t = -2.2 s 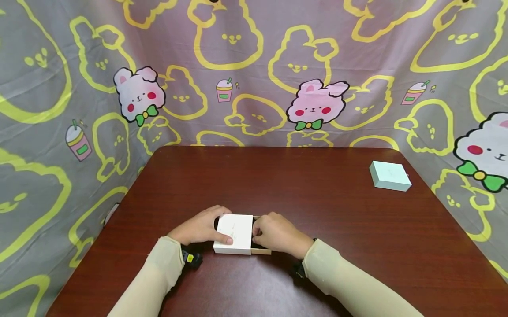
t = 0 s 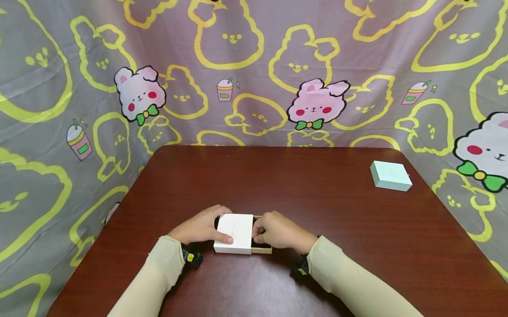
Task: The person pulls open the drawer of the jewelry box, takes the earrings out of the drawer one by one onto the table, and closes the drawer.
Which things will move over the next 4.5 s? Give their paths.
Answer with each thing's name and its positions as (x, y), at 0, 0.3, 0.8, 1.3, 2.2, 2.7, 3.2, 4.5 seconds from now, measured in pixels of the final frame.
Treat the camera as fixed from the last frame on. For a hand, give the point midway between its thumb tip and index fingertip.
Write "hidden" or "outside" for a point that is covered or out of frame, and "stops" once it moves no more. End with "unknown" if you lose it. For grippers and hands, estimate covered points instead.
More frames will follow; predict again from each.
small silver earring: (257, 234) (257, 234) (258, 234) (259, 234) (267, 234) (271, 233) (276, 234) (277, 234)
right hand: (255, 242) (255, 240) (256, 239) (258, 238) (265, 237) (269, 236) (274, 238) (280, 244)

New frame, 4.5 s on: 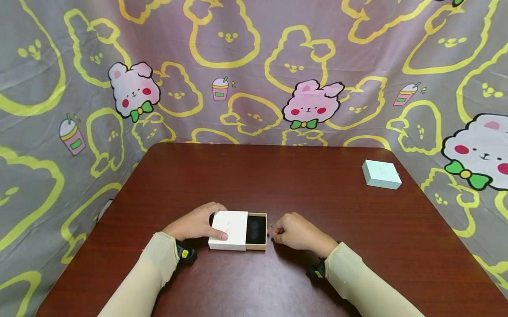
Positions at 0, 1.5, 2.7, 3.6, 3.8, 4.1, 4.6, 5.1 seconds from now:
right hand: (275, 240) (274, 242) (268, 227) stops

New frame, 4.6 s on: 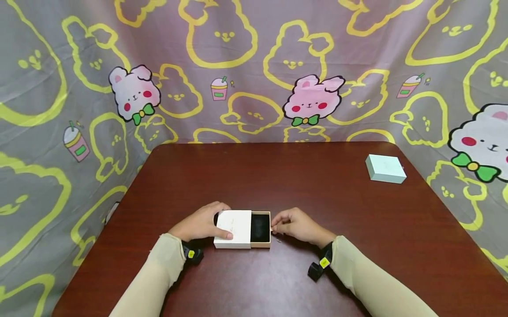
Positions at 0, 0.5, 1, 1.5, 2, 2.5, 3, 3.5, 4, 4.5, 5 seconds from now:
white jewelry box with sliding drawer: (236, 229) (237, 229) (238, 228) (239, 229) (242, 230) (244, 230) (245, 231) (248, 231) (249, 230) (254, 229) (254, 230)
left hand: (232, 226) (233, 225) (234, 225) (236, 225) (239, 225) (242, 226) (244, 227) (247, 227) (248, 226) (253, 225) (253, 225)

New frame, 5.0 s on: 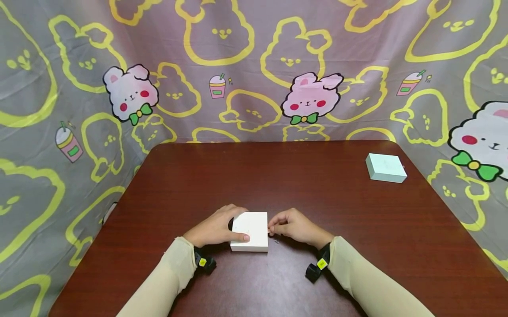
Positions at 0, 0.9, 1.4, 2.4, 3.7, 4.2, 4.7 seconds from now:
left hand: (249, 227) (248, 222) (249, 222) (264, 211) (272, 225) (270, 225) (279, 213)
right hand: (269, 230) (269, 230) (271, 227) (303, 214) (329, 204) (334, 206) (342, 200)

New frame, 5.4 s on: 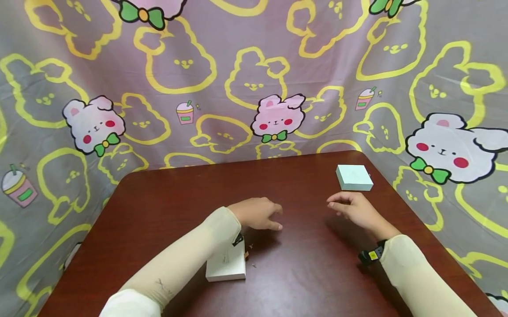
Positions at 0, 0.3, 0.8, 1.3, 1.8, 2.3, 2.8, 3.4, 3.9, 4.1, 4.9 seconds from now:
left hand: (282, 222) (291, 215) (308, 211) (325, 209) (336, 204) (340, 196) (341, 188) (340, 184) (342, 181) (342, 180) (337, 179)
right hand: (328, 205) (332, 202) (341, 193) (350, 186) (357, 175) (359, 168) (362, 167) (366, 168) (365, 172) (363, 173) (359, 177)

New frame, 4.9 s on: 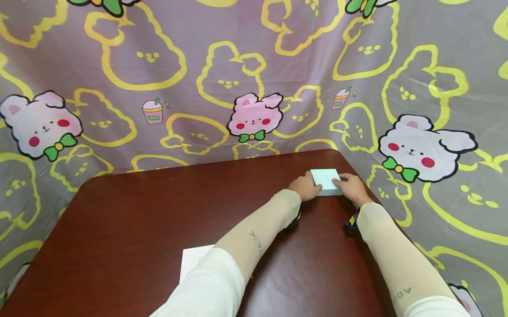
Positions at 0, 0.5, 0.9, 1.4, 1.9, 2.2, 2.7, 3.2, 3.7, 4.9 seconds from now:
light blue jewelry box: (325, 181) (323, 186) (322, 189) (320, 194) (315, 198) (313, 200) (310, 203) (306, 209) (301, 213) (289, 225)
left hand: (315, 179) (313, 182) (310, 186) (308, 187) (304, 191) (303, 194) (300, 198) (296, 204) (291, 208) (279, 216)
right hand: (336, 177) (332, 182) (330, 186) (328, 191) (323, 197) (322, 198) (318, 203) (315, 208) (311, 214) (300, 227)

